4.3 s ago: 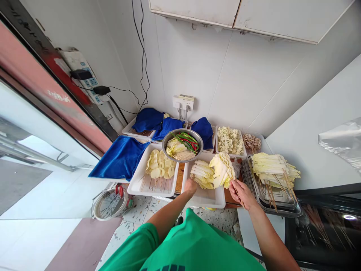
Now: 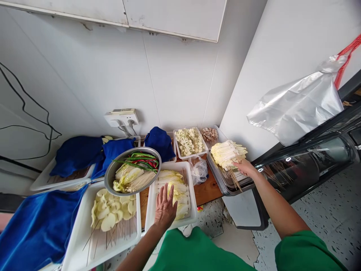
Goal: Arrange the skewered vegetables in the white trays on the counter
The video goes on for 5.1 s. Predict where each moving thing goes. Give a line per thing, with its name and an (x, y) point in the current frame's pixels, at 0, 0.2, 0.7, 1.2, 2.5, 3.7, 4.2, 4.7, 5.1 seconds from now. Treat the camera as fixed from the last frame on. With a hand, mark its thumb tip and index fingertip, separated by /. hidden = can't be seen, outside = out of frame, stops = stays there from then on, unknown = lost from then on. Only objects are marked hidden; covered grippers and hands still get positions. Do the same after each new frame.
bunch of cabbage skewers: (228, 154) (228, 154) (228, 153) (226, 151) (175, 189) stops
left hand: (174, 199)/(172, 184) (170, 205)/(170, 189) (166, 211)/(165, 195) (166, 212)/(164, 196) (166, 184)/(163, 182) (163, 178)/(160, 176) (174, 183)/(169, 173) (173, 184)/(168, 174) (169, 193)/(164, 181)
right hand: (232, 162)/(235, 167) (235, 162)/(238, 163) (235, 159)/(234, 163) (237, 155)/(237, 158) (188, 193)/(189, 202) (179, 190)/(178, 196) (178, 195)/(180, 193) (233, 165)/(238, 164) (239, 162)/(239, 163)

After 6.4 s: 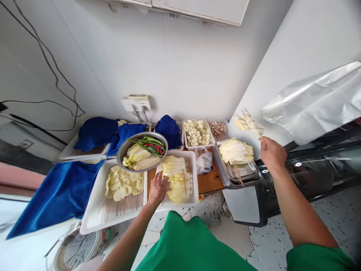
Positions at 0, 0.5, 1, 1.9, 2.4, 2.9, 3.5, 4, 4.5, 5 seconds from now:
bunch of cabbage skewers: (249, 124) (187, 163) (179, 176) (177, 181) (177, 189) (180, 186) stops
bunch of cabbage skewers: hidden hidden hidden hidden hidden (238, 150) (238, 150) (238, 151) (238, 149) (183, 161)
left hand: (167, 176)/(163, 171) (183, 167)/(186, 162) (176, 173)/(176, 170) (177, 183)/(177, 178) (198, 173)/(192, 168) (180, 191)/(183, 178) (175, 193)/(177, 180) (175, 190)/(176, 178) (172, 193)/(171, 180) (162, 168)/(170, 164)
right hand: (264, 142)/(260, 139) (201, 178)/(197, 177) (179, 201)/(175, 198) (179, 187)/(181, 166) (189, 183)/(190, 184) (180, 187)/(183, 192) (239, 161)/(240, 160) (243, 159)/(250, 159) (246, 153)/(244, 152) (201, 166)/(196, 169)

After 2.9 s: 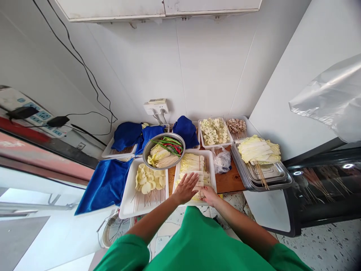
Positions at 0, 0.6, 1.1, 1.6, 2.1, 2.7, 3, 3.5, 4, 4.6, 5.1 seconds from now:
bunch of cabbage skewers: (259, 149) (259, 149) (259, 150) (258, 148) (199, 161) (194, 170) (196, 166) (199, 170) stops
bunch of cabbage skewers: hidden hidden hidden hidden (259, 150) (259, 150) (259, 150) (259, 150) (259, 150) (269, 144) (255, 137)
left hand: (198, 190)/(200, 178) (193, 191)/(194, 179) (192, 189)/(193, 177) (190, 191)/(188, 179) (180, 167)/(187, 163) (190, 169)/(182, 160) (199, 174)/(196, 164) (198, 175)/(196, 164) (194, 179)/(193, 167) (193, 181)/(190, 168) (199, 166)/(200, 167)
right hand: (197, 186)/(200, 191) (260, 161)/(262, 160) (266, 159)/(274, 159) (269, 152)/(266, 151) (217, 166)/(212, 169) (205, 170)/(201, 175) (205, 174)/(204, 175) (253, 168)/(258, 169) (249, 162)/(251, 167) (266, 160)/(266, 164) (264, 160)/(270, 167)

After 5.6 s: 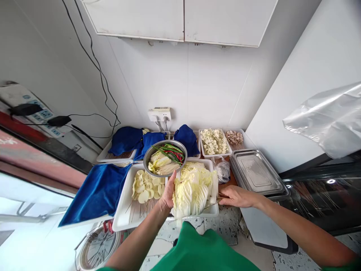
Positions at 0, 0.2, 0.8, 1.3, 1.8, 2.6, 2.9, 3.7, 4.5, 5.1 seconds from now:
bunch of cabbage skewers: (194, 190) (184, 195) (193, 186) (194, 183) (197, 183) (199, 192) (199, 193) (197, 192) stops
left hand: (177, 170)/(193, 176) (165, 179)/(182, 184) (181, 191)/(184, 187) (186, 193)/(183, 194) (192, 192)/(183, 183) (197, 187)/(196, 176) (198, 188)/(196, 176) (203, 176)/(199, 167) (203, 192)/(203, 184) (202, 208)/(198, 196)
right hand: (218, 202)/(229, 201) (209, 201)/(216, 196) (198, 171)/(201, 169) unknown

